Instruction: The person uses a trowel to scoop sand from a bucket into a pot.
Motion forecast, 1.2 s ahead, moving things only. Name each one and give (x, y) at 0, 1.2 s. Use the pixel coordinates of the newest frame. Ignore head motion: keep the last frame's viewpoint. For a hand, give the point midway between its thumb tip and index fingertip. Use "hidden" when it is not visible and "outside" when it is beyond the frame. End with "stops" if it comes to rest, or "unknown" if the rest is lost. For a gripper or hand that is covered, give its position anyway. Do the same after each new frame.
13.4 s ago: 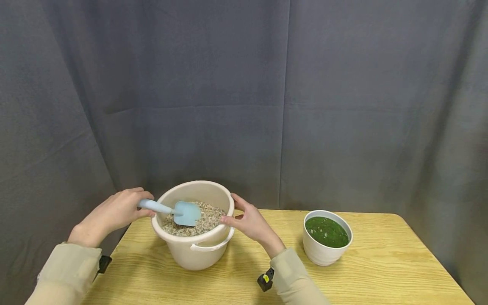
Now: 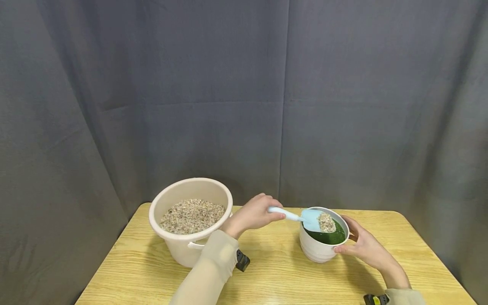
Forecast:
light blue plastic trowel: (303, 219) (316, 211)
left hand: (283, 212) (303, 199)

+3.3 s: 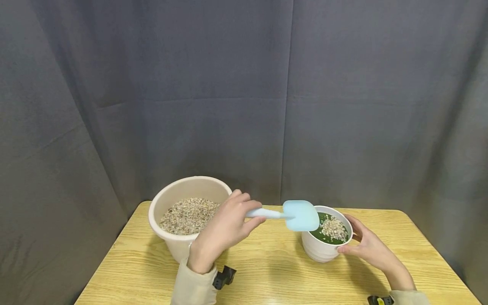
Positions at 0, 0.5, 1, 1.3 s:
light blue plastic trowel: (285, 215) (241, 217) (192, 209) (173, 210)
left hand: (264, 211) (221, 219) (174, 214) (156, 217)

